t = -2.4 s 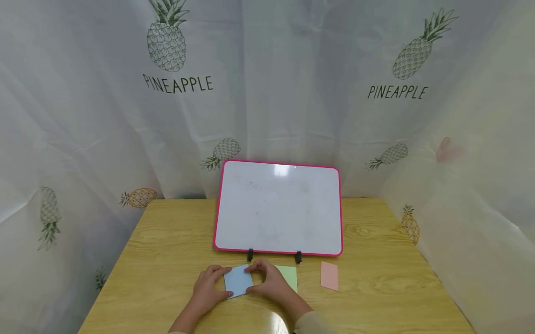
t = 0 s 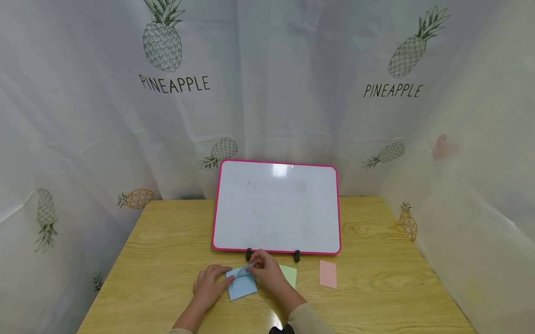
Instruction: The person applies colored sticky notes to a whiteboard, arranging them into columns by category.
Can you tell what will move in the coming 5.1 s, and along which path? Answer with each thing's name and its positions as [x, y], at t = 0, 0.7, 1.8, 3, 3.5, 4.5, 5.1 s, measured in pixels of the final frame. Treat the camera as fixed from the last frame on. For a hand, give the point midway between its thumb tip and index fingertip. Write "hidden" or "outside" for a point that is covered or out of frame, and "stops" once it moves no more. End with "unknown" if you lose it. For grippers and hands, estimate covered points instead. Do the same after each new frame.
light blue sticky note: [241, 273] [237, 266] [238, 260] [238, 254] [242, 247] [244, 222] [242, 202]
left hand: [232, 277] [230, 284] [229, 283] [230, 283] [229, 281] [231, 225] [234, 206]
right hand: [248, 269] [244, 266] [244, 257] [247, 249] [250, 244] [251, 219] [249, 206]

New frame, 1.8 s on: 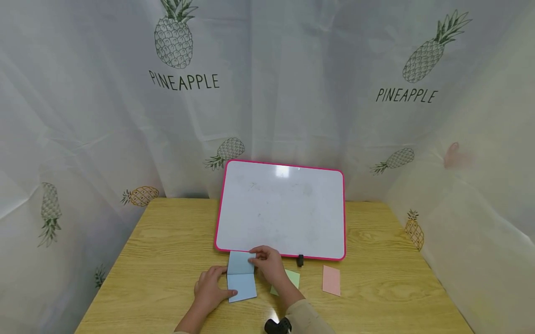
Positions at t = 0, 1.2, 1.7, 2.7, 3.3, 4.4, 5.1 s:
light blue sticky note: [242, 263] [242, 256] [246, 250] [249, 224] [248, 203] [243, 182] [242, 178]
left hand: [232, 285] [233, 285] [233, 283] [236, 226] [240, 207] [235, 182] [234, 177]
right hand: [248, 260] [251, 252] [255, 246] [257, 222] [254, 208] [248, 184] [247, 182]

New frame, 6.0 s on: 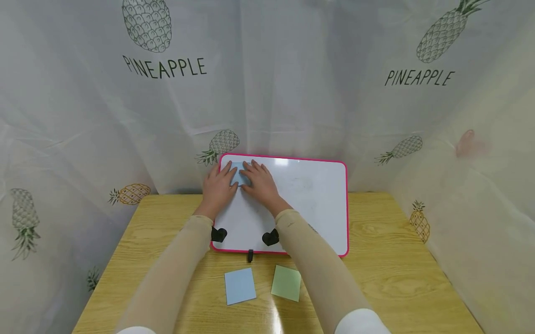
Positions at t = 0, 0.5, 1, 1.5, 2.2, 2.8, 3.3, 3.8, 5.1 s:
left hand: [236, 175] [234, 178] [232, 180] [227, 190] [227, 217] [229, 243] [228, 268] [230, 287] [231, 288]
right hand: [240, 179] [244, 179] [246, 180] [244, 190] [244, 221] [245, 253] [243, 276] [238, 292] [238, 294]

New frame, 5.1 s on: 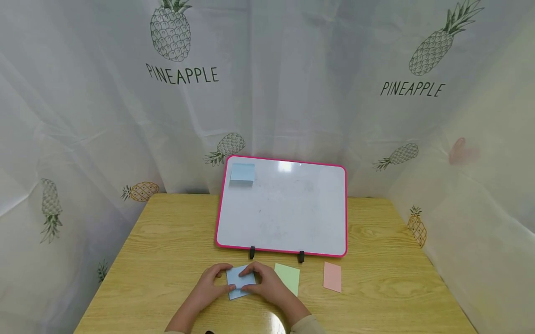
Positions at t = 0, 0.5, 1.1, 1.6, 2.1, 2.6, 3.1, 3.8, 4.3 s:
light blue sticky note: [241, 281] [240, 278] [240, 277] [240, 271] [241, 271] [242, 265] [242, 262] [242, 258] [244, 256]
right hand: [241, 286] [243, 283] [245, 284] [242, 282] [246, 276] [247, 268] [248, 264] [250, 259] [252, 257]

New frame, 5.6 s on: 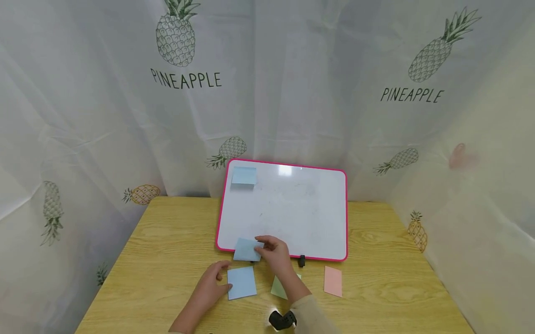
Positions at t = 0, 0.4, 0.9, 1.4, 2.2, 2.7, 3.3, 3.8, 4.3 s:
light blue sticky note: [247, 250] [246, 245] [243, 224] [241, 213] [241, 202] stops
left hand: [231, 279] [232, 252] [237, 230] [234, 217] [233, 202] [233, 203] [237, 206] [239, 208] [237, 210]
right hand: [255, 247] [255, 239] [253, 231] [248, 224] [249, 210] [248, 208] [246, 207] [248, 208] [253, 209]

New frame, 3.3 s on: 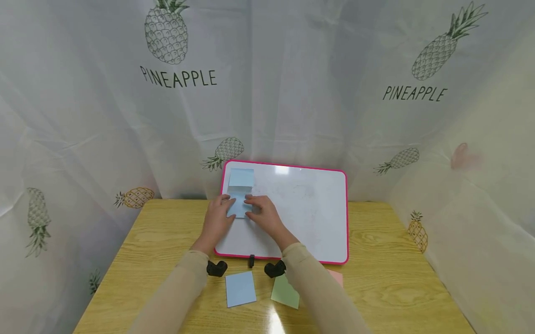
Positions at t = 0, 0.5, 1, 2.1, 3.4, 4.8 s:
left hand: [234, 209] [236, 211] [235, 213] [236, 245] [235, 292] [234, 291]
right hand: [244, 210] [246, 211] [251, 212] [249, 252] [244, 298] [247, 284]

